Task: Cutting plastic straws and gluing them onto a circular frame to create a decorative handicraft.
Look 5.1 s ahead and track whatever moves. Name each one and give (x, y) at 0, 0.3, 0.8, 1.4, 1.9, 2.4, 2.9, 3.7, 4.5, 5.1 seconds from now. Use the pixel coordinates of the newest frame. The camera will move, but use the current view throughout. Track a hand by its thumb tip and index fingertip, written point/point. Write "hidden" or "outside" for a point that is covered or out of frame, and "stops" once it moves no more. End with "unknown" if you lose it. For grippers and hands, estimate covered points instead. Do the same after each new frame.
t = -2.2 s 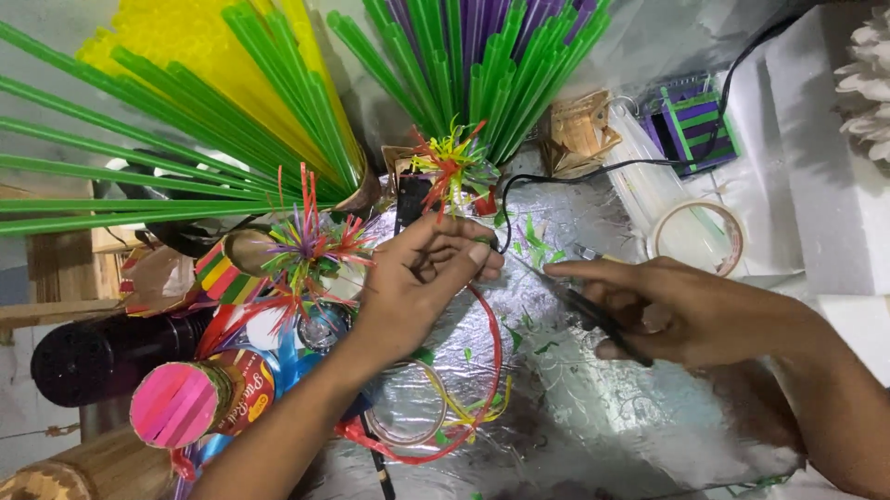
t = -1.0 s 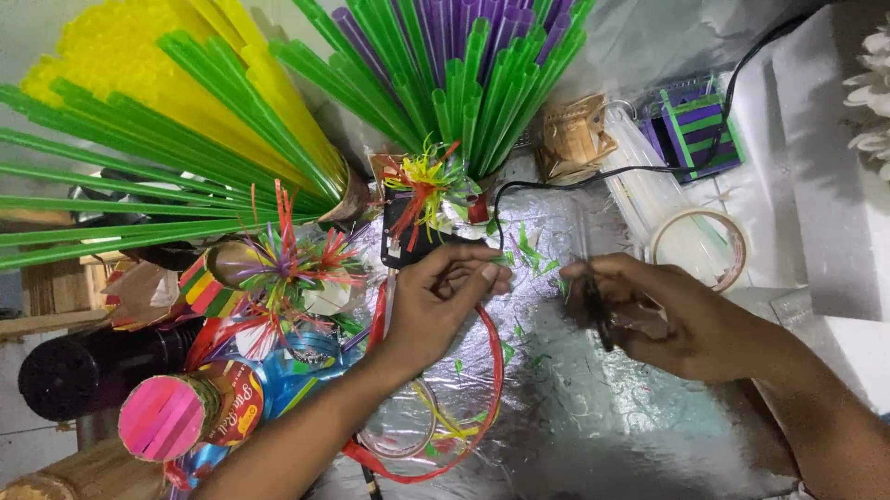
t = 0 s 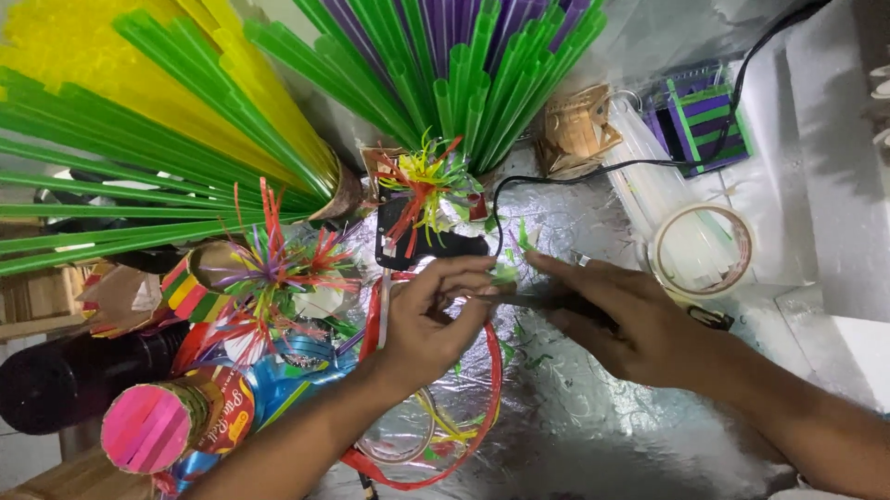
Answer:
black-handled scissors: (553, 301) (555, 310) (551, 316) (541, 320) (553, 323) (545, 325) (543, 320) (539, 319) (543, 324) (542, 317)
small green straw piece: (503, 275) (519, 299) (512, 311) (505, 319) (513, 313) hidden hidden hidden hidden (511, 300)
left hand: (492, 297)/(487, 261) (498, 305)/(487, 276) (504, 305)/(511, 298) (500, 313)/(504, 320) (503, 316)/(506, 263) (494, 311)/(503, 320) (497, 320)/(486, 337) (497, 318)/(494, 332) (498, 313)/(499, 323) (498, 312)/(497, 324)
right hand: (557, 324)/(535, 253) (548, 322)/(518, 289) (543, 317)/(514, 304) (534, 320)/(508, 313) (540, 326)/(515, 303) (541, 329)/(510, 311) (534, 329)/(500, 320) (543, 329)/(507, 323) (541, 334)/(504, 314) (542, 324)/(508, 285)

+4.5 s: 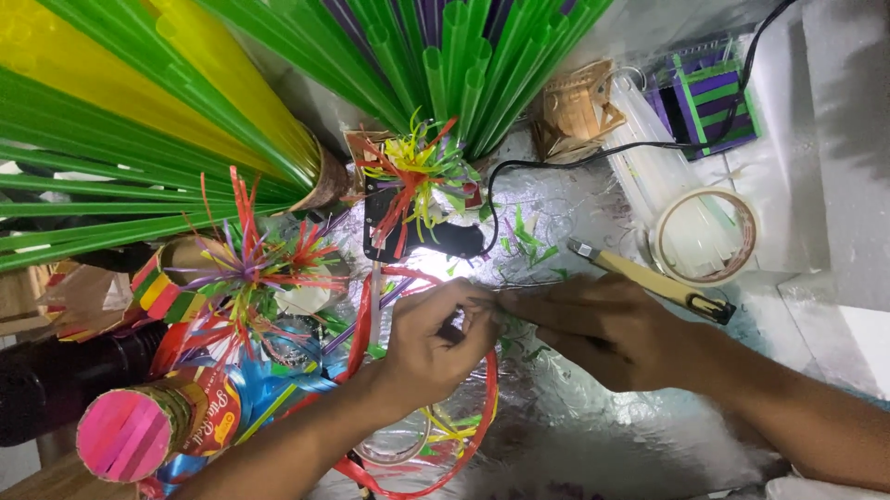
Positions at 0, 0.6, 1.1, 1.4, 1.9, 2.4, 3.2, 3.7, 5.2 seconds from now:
small green straw piece: hidden (508, 293) hidden hidden hidden hidden hidden (509, 316) (503, 307)
left hand: (495, 307)/(495, 317) (495, 306)/(493, 318) (496, 311)/(483, 329) (488, 302)/(497, 315) (498, 302)/(502, 308) (496, 313)/(500, 319) (499, 319)/(491, 332) (498, 319)/(483, 337) (493, 311)/(478, 328)
right hand: (541, 330)/(501, 309) (541, 318)/(505, 278) (542, 321)/(505, 292) (536, 318)/(506, 282) (525, 315)/(498, 305) (527, 317)/(495, 293) (535, 320)/(511, 289) (535, 325)/(508, 298) (535, 321)/(498, 292)

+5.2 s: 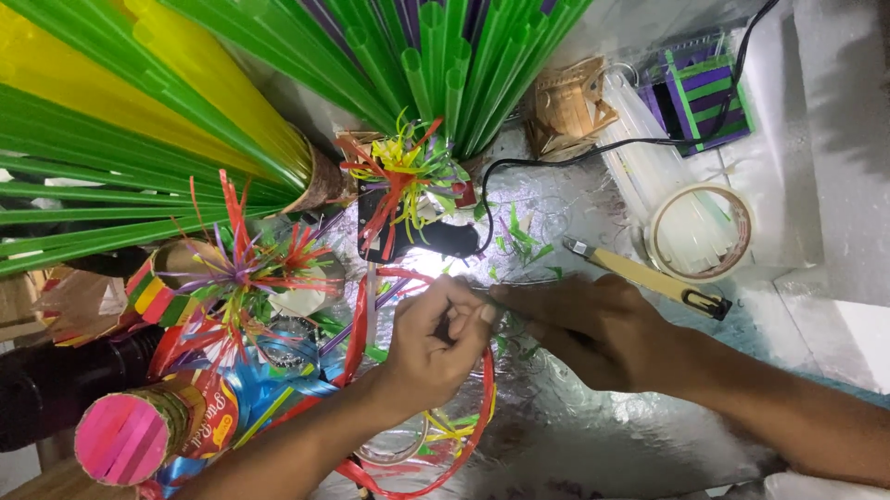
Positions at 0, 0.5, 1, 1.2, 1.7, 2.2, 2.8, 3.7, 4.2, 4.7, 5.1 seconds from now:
black-handled scissors: (542, 324) (555, 306) (545, 322) (545, 326) (533, 309) (543, 318) (538, 313) (538, 309) (538, 301) (547, 319) (558, 296)
small green straw piece: (498, 307) (508, 299) (515, 319) (513, 318) (510, 315) (506, 312) (501, 308) hidden hidden (504, 315) (502, 292)
left hand: (488, 311)/(473, 328) (493, 318)/(491, 331) (487, 314)/(499, 320) (495, 314)/(503, 310) (491, 308)/(474, 329) (490, 308)/(497, 311) (492, 313)/(481, 331) (492, 311)/(498, 314) (487, 309)/(476, 322) (491, 312)/(489, 321) (486, 310)/(482, 319)
right hand: (530, 321)/(492, 292) (548, 311)/(521, 265) (539, 338)/(505, 296) (535, 330)/(504, 304) (548, 297)/(500, 301) (530, 326)/(508, 295) (527, 315)/(511, 292) (544, 314)/(501, 306) (543, 296)/(508, 290) (519, 323)/(503, 308) (539, 289)/(515, 286)

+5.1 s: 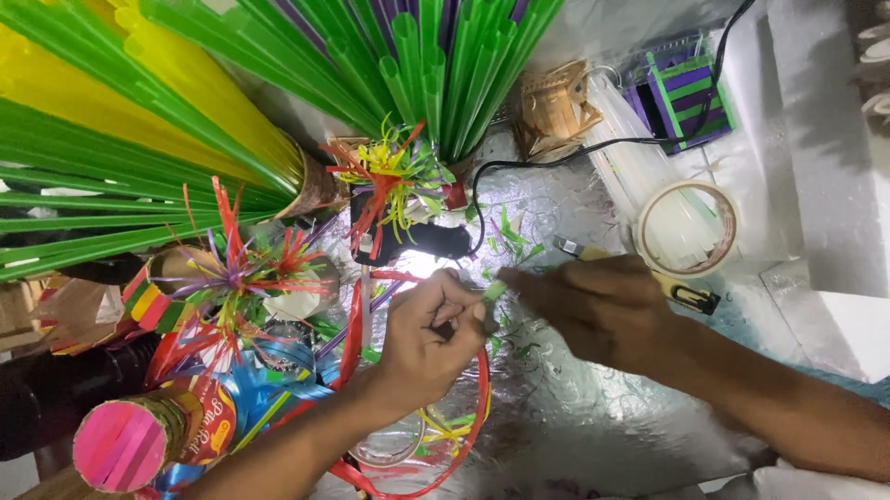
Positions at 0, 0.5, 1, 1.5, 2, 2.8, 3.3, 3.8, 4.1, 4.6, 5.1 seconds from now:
black-handled scissors: (545, 293) (543, 311) (553, 311) (563, 311) (580, 309) (556, 308) (582, 306) (586, 310) (602, 311) (602, 307) hidden
red, yellow and green straw flower: (385, 175) (385, 175) (385, 175) (385, 175) (385, 175) (332, 190) (495, 195) (524, 211) (546, 232) (529, 225) (466, 277)
small green straw piece: (492, 292) (493, 300) (490, 297) (508, 302) (558, 302) hidden hidden (563, 293) (561, 300) (560, 302) hidden
left hand: (477, 310)/(474, 318) (480, 309)/(485, 303) (479, 308)/(467, 322) (491, 306)/(498, 290) (449, 243)/(449, 234) (425, 191)/(428, 220) (493, 293)/(500, 296) (504, 291)/(508, 288) (531, 311)/(537, 301) (508, 290)/(524, 285) (443, 327)/(437, 325)
right hand: (527, 287)/(503, 284) (519, 318)/(503, 274) (536, 286)/(529, 266) (515, 331)/(513, 282) (541, 293)/(537, 300) (509, 302)/(509, 316) (548, 324)/(542, 311) (576, 294)/(576, 286) (576, 308)/(583, 292) (571, 302)/(579, 296) (536, 313)/(532, 303)

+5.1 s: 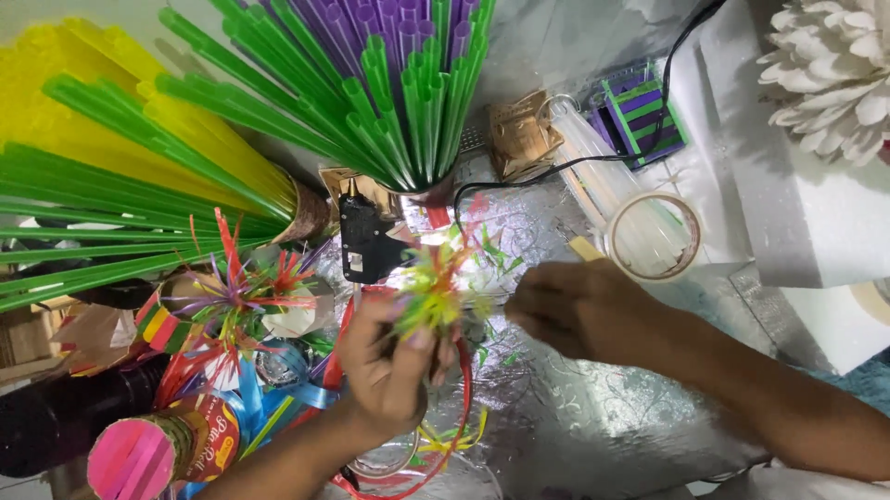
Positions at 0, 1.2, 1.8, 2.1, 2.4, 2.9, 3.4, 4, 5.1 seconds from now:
red, yellow and green straw flower: (438, 285) (347, 273) (359, 279) (361, 282) (361, 283) (327, 294) (294, 299) (370, 254) (487, 221)
black hot glue gun: (364, 243) (364, 243) (364, 243) (364, 243) (364, 243) (364, 243) (345, 257) (625, 278) (582, 304)
left hand: (422, 332)/(418, 331) (356, 340)/(359, 324) (364, 345)/(351, 341) (358, 348)/(347, 342) (356, 348)/(348, 340) (348, 364)/(336, 304) (330, 358)/(313, 335) (384, 335)/(394, 320) (480, 303)/(484, 287)
right hand: (513, 319)/(511, 310) (504, 278)/(491, 268) (505, 271)/(486, 260) (493, 273)/(496, 270) (503, 251)/(477, 247) (434, 275)/(403, 231) (405, 256)/(381, 216) (576, 282)/(563, 249) (553, 303)/(547, 294)

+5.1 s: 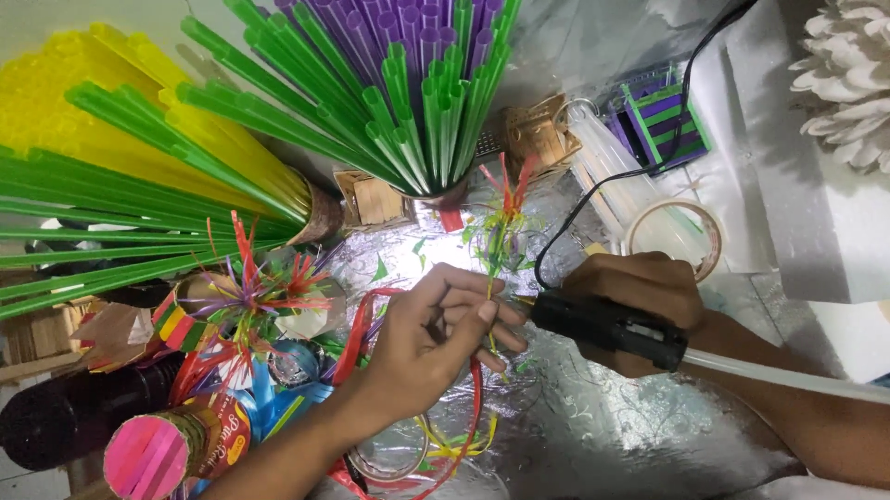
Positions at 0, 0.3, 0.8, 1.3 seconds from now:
right hand: (568, 314)/(562, 305) (559, 312)/(565, 301) (572, 305)/(569, 304) (591, 307)/(574, 309)

